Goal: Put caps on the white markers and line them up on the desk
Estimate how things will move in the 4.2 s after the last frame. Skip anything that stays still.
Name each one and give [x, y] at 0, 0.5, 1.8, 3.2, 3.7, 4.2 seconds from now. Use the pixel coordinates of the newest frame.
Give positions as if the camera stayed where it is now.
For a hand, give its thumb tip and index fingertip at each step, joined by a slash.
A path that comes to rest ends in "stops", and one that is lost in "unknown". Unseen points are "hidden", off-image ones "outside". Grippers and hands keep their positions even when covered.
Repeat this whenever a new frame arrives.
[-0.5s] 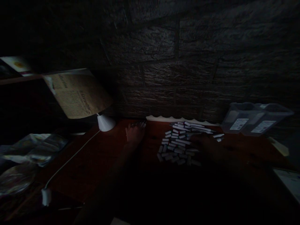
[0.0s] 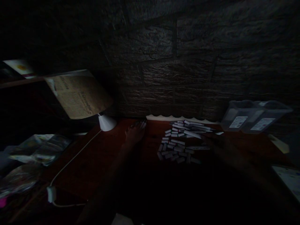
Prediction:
white marker: hidden [194, 132] [184, 142] stops
right hand: [202, 137]/[200, 137] [199, 136]/[193, 139] [190, 146]/[185, 145] stops

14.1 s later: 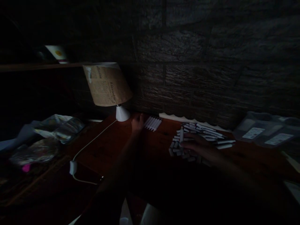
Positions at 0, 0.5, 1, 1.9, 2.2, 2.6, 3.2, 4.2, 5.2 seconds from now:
white marker: [181, 137] [162, 127] [160, 128] stops
white marker: hidden hidden hidden hidden hidden hidden hidden [164, 136] [161, 126]
left hand: [142, 115]/[144, 117] [145, 122]/[147, 119] stops
right hand: [181, 144]/[181, 137] [159, 129]/[161, 129] [159, 127]/[159, 126] [159, 125]/[160, 124] [159, 125]/[160, 125] [163, 127]/[164, 125] [212, 138]/[210, 137] [166, 134]/[162, 136] [160, 127]/[159, 126]

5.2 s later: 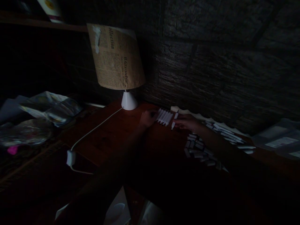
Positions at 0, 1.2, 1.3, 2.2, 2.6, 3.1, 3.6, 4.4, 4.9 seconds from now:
white marker: hidden hidden hidden hidden hidden hidden hidden [210, 133] [179, 124]
left hand: [157, 114]/[159, 113] [157, 114]/[159, 113] [157, 114]/[159, 113] [156, 111]/[154, 109] [186, 117]/[184, 114] [172, 120]/[171, 117] [172, 121]/[171, 118] [172, 120]/[171, 116] [151, 106]/[152, 111]

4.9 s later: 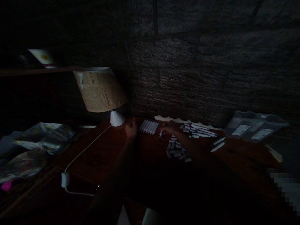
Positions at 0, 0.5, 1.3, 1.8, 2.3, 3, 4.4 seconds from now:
white marker: [218, 147] [218, 147] [218, 147] [218, 147] [214, 155] [171, 119] [170, 121]
left hand: [135, 119]/[138, 123] [140, 123]/[141, 122] [140, 123]/[141, 121] [159, 129]/[160, 126] [159, 129]/[159, 128] [156, 128]/[158, 126] [146, 121]/[147, 119]

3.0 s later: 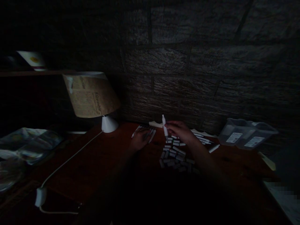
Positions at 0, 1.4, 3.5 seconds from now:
white marker: [165, 126] [164, 129] [154, 138]
left hand: [151, 135]/[152, 133] [140, 128]/[141, 126] [149, 136]/[147, 129]
right hand: [165, 126]/[164, 125] [162, 128]/[162, 128] [158, 144]/[153, 144]

